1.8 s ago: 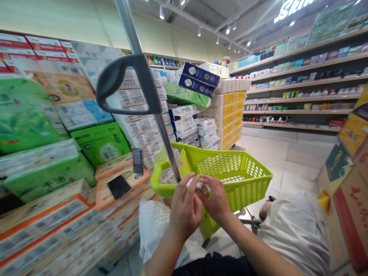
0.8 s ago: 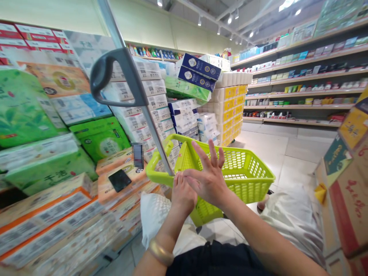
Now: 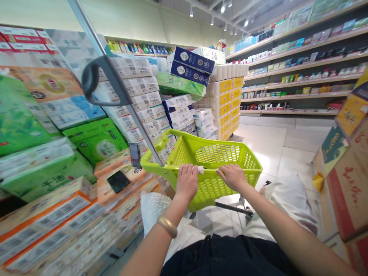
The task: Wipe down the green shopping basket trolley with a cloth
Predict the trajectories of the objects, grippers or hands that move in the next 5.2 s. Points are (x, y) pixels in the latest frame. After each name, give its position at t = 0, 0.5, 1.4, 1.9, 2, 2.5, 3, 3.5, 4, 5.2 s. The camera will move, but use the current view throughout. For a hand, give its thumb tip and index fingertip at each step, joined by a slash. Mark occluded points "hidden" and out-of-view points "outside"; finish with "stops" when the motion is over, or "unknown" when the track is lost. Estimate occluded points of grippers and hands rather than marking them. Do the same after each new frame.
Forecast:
white wiping cloth: (200, 169) (193, 169) (182, 171) (195, 171) (195, 170) (196, 170) (187, 171) (181, 175) (185, 180) (188, 171)
left hand: (193, 174)/(195, 168) (189, 175)/(192, 167) (176, 171)/(183, 166) (197, 177)/(199, 168) (196, 176)/(199, 169) (196, 178)/(202, 169) (185, 179)/(192, 174) (177, 178)/(183, 172) (184, 181)/(189, 177) (185, 172)/(190, 166)

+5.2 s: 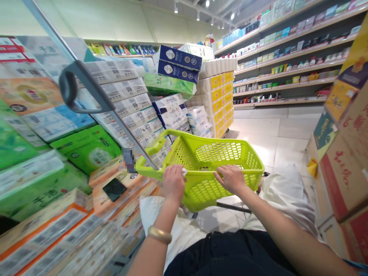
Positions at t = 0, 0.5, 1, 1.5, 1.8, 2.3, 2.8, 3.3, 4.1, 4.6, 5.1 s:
white wiping cloth: (183, 172) (190, 171) (200, 174) (196, 173) (181, 170) (195, 174) (201, 174) (189, 172) (210, 176) stops
left hand: (180, 172)/(185, 166) (188, 173)/(189, 168) (197, 177)/(199, 171) (191, 177)/(194, 170) (178, 173)/(181, 168) (191, 177)/(195, 170) (196, 177)/(201, 170) (187, 176)/(191, 169) (201, 181)/(208, 171) stops
right hand: (215, 172)/(219, 175) (213, 172)/(218, 174) (210, 174)/(214, 176) (210, 173)/(215, 176) (210, 173)/(216, 176) (210, 173)/(213, 173) (232, 169)/(236, 174) (228, 172)/(233, 175) stops

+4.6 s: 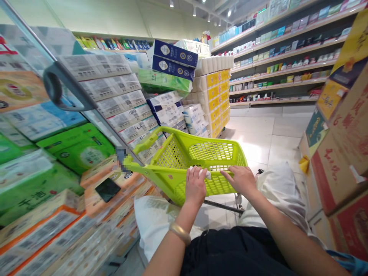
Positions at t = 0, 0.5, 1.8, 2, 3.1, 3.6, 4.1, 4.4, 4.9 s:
white wiping cloth: (206, 174) (206, 174) (201, 172) (191, 171) (195, 172) (194, 173) (202, 174) (214, 175) (203, 173)
left hand: (199, 180)/(206, 170) (198, 180)/(204, 169) (195, 179)/(200, 169) (187, 177)/(191, 168) (190, 177)/(195, 168) (188, 176)/(194, 168) (195, 177)/(202, 169) (205, 180)/(211, 170) (197, 178)/(203, 169)

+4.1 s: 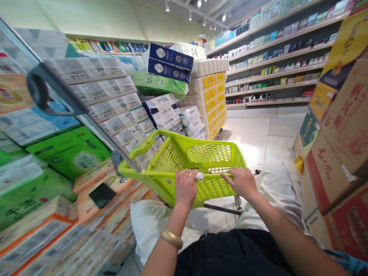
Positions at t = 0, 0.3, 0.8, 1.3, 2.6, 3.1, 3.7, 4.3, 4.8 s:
green shopping basket trolley: (193, 164) (193, 164) (192, 164) (193, 161) (206, 161) (206, 158) (202, 156) stops
white wiping cloth: (199, 176) (211, 177) (200, 176) (210, 173) (225, 182) (200, 173) (195, 177) (201, 184) (203, 186)
left hand: (193, 180)/(199, 172) (203, 183)/(208, 173) (194, 181)/(200, 172) (202, 178)/(210, 169) (218, 185)/(227, 176) (197, 177)/(205, 170) (190, 183)/(198, 174) (196, 189)/(202, 179) (196, 192)/(203, 179)
right hand: (222, 173)/(230, 177) (222, 174)/(229, 179) (221, 173)/(229, 178) (220, 169)/(227, 174) (230, 182)/(237, 189) (220, 180)/(220, 179) (214, 173)/(221, 180) (216, 178)/(221, 180) (211, 183)/(214, 183)

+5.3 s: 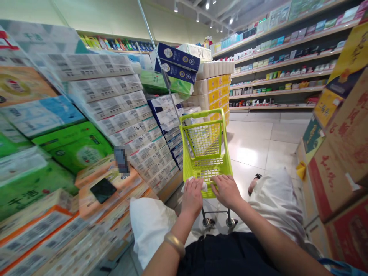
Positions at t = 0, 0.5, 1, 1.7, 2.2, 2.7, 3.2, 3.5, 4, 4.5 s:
green shopping basket trolley: (206, 156) (204, 155) (204, 156) (208, 154) (216, 151) (216, 153) (211, 153) stops
white wiping cloth: (204, 186) (211, 187) (209, 187) (198, 183) (203, 179) (199, 180) (195, 178) (184, 175) (185, 176) (185, 178)
left hand: (196, 190)/(202, 179) (208, 191)/(210, 179) (206, 191)/(209, 180) (193, 185)/(200, 178) (197, 181)/(204, 174) (195, 182)/(202, 176) (199, 185)/(206, 178) (188, 182)/(194, 175) (189, 182)/(195, 176) (183, 181)/(189, 174)
right hand: (212, 183)/(212, 182) (216, 184)/(216, 184) (214, 184)/(213, 186) (206, 183)/(208, 186) (209, 178)/(210, 182) (207, 182)/(208, 185) (206, 182)/(206, 184) stops

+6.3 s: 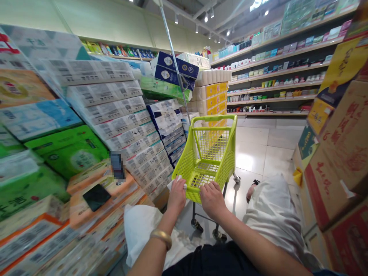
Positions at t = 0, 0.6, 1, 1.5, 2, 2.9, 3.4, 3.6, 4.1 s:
white wiping cloth: (173, 184) (178, 187) (172, 184) (174, 184) (194, 190) (175, 181) (173, 187) (175, 190) (173, 190)
left hand: (181, 190)/(188, 182) (187, 193)/(194, 184) (181, 190)/(188, 182) (182, 191)/(190, 183) (190, 193)/(198, 186) (182, 188)/(190, 185) (183, 194)/(190, 186) (183, 197)/(190, 187) (181, 197)/(187, 187)
right hand: (201, 191)/(201, 194) (201, 191)/(201, 194) (201, 191)/(201, 194) (201, 191)/(201, 194) (203, 191)/(201, 194) (210, 173)/(213, 170) (203, 174)/(205, 172) (197, 176)/(201, 173) (195, 176)/(199, 173)

